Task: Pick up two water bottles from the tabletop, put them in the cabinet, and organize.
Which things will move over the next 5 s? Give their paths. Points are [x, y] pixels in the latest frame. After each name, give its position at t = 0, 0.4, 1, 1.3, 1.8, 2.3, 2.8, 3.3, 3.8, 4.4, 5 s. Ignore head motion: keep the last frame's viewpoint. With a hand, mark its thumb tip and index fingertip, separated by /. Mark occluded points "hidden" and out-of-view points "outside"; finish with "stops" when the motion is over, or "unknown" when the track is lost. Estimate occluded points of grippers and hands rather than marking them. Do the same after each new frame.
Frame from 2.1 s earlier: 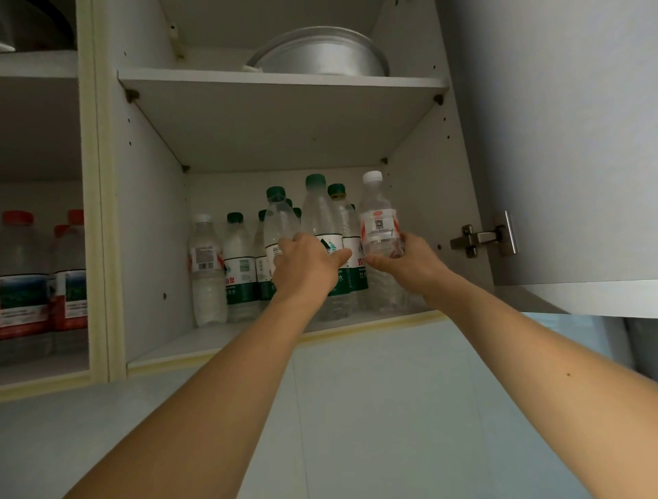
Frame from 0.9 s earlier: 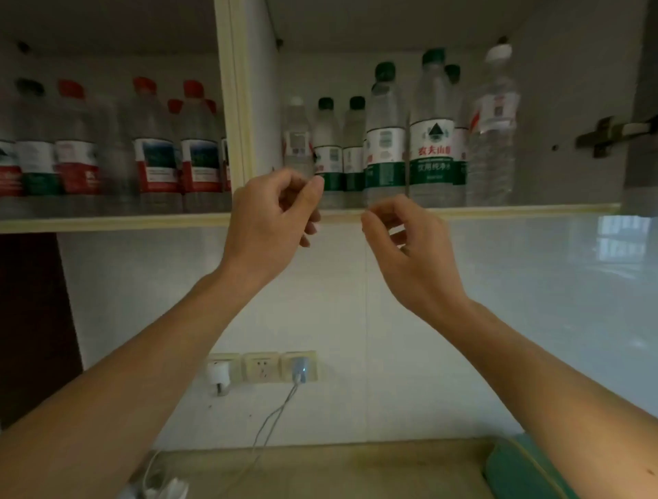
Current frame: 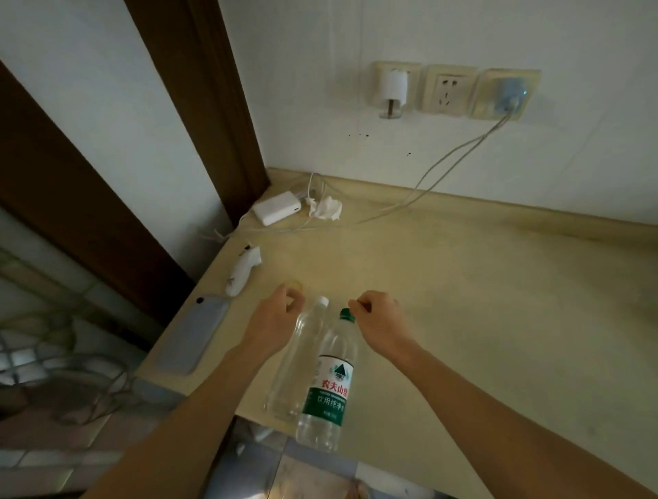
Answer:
clear unlabeled bottle with white cap: [297, 358] [294, 362] [331, 362] [414, 376] [557, 363] [569, 330] [569, 335] [543, 329] [529, 306] outside hidden
green-label water bottle: [330, 381] [329, 382] [359, 382] [455, 392] [609, 385] [622, 335] [625, 334] [593, 329] [603, 323] hidden hidden
left hand: [303, 295]/[298, 300] [326, 306]/[319, 311] [373, 299]/[374, 299] [443, 310]/[444, 305] [574, 301]/[565, 280] [570, 297]/[571, 271] [576, 318]/[568, 294] [563, 357]/[534, 315] [543, 331]/[525, 304] outside unknown
right hand: [354, 299]/[354, 315] [342, 313]/[352, 316] [388, 318]/[393, 317] [466, 317]/[469, 311] [606, 318]/[613, 297] [615, 305]/[630, 280] [617, 313]/[631, 291] [564, 350]/[586, 316] [565, 341]/[594, 314] outside unknown

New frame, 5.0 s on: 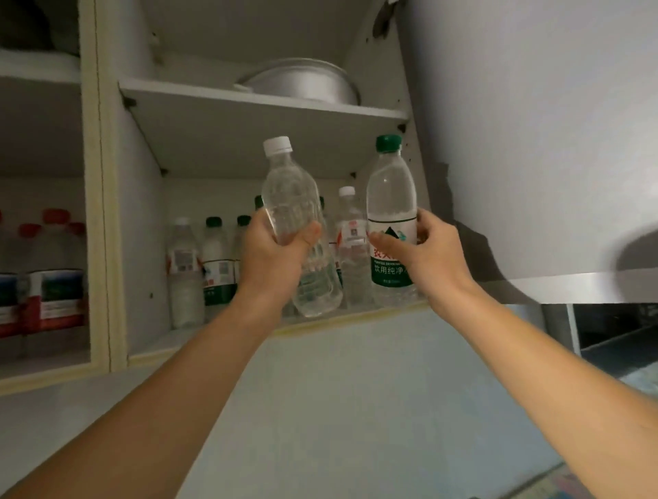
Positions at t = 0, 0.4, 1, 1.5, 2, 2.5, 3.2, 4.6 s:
clear unlabeled bottle with white cap: [299, 228] [345, 236] [343, 239] [340, 236] [340, 236] [340, 236] [340, 236] [338, 250]
green-label water bottle: [392, 221] [394, 238] stops
green-label water bottle: [268, 261] [268, 261] [268, 261] [268, 261] [266, 258] [221, 262] [194, 267] [202, 231]
green-label water bottle: [305, 251] [305, 251] [305, 251] [305, 251] [299, 252] [281, 257] [246, 260] [219, 273]
green-label water bottle: hidden hidden hidden hidden hidden [264, 238] [264, 238] [276, 258]
left hand: [315, 219]/[297, 206] [361, 229]/[341, 227] [369, 263]/[331, 211] [279, 218]/[253, 205] [277, 258]/[265, 231] [239, 263]/[202, 190] [211, 277]/[202, 212] [288, 211]/[274, 183]
right hand: [371, 235]/[386, 214] [381, 238]/[394, 231] [385, 271]/[401, 245] [326, 258]/[336, 219] [291, 263]/[302, 228] [269, 271]/[285, 252] [241, 276]/[251, 263] [329, 262]/[356, 224]

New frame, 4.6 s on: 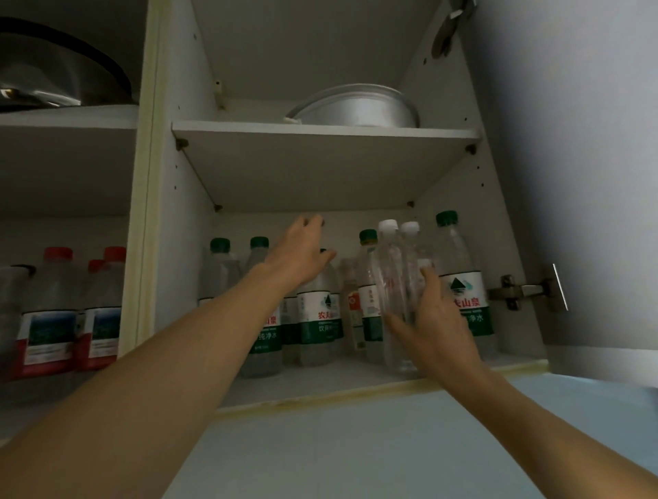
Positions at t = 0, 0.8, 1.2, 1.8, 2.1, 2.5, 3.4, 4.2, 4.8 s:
clear unlabeled bottle with white cap: [396, 296] [402, 297] [401, 296] [420, 292] [421, 291] [420, 290] [403, 298] [387, 305] [409, 305]
white-capped bottle with red and white label: [419, 270] [419, 270] [419, 270] [419, 270] [419, 270] [419, 270] [419, 270] [419, 270] [430, 293]
green-label water bottle: [319, 311] [315, 312] [307, 313] [323, 292] stops
green-label bottle with yellow neck ring: [371, 296] [371, 296] [371, 296] [380, 298] [363, 289] [340, 302] [336, 309] stops
left hand: [337, 249]/[323, 219] [327, 259]/[309, 243] [314, 260]/[299, 247] [382, 237]/[370, 217] [355, 231]/[353, 222] [340, 244]/[337, 241] [406, 273]/[379, 209] [376, 280]/[376, 251] [436, 296]/[424, 222]
right hand: [384, 312]/[417, 265] [389, 311]/[411, 287] [389, 311]/[411, 288] [405, 310]/[437, 278] [406, 310]/[437, 276] [405, 312]/[435, 278] [408, 312]/[412, 290] [449, 327]/[455, 267] [457, 336]/[457, 271]

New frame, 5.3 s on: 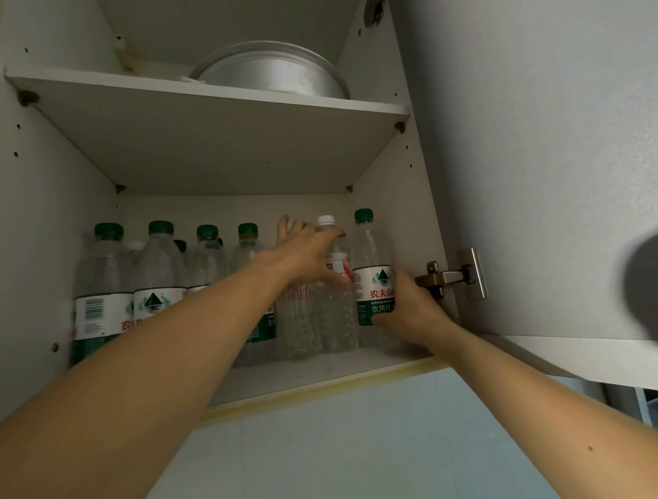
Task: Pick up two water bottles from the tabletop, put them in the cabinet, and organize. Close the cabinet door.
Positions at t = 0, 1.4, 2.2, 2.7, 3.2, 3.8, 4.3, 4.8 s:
green-label water bottle: [372, 280] [371, 281] [434, 243] [434, 243] [434, 243] hidden hidden hidden
gray cabinet door: [545, 185] [545, 185] [545, 185] outside hidden hidden outside [231, 118]
left hand: [350, 283]/[342, 229] [336, 299]/[322, 233] unknown
right hand: [374, 321]/[379, 279] [379, 308]/[378, 291] unknown

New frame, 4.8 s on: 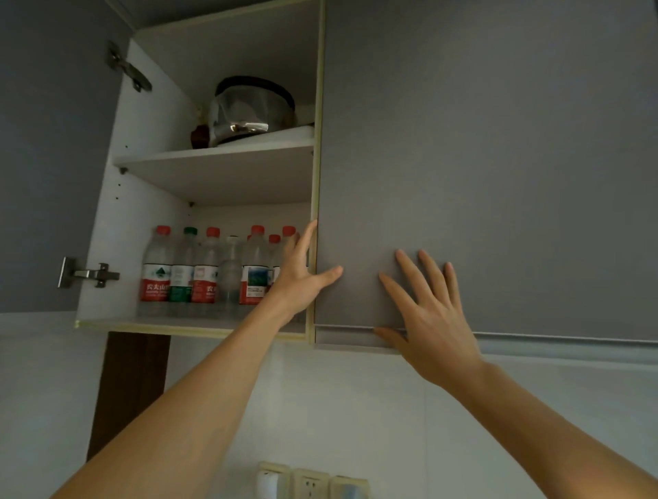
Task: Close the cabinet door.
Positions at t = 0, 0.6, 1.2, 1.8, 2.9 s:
gray cabinet door: [493, 170] [258, 128] stops
gray cabinet door: [51, 159] [51, 159] [51, 159] outside [209, 162]
left hand: [343, 265]/[316, 217] [290, 268]/[280, 241] outside unknown
right hand: [380, 332]/[388, 280] [344, 325]/[355, 283] outside outside [263, 277]/[296, 242]

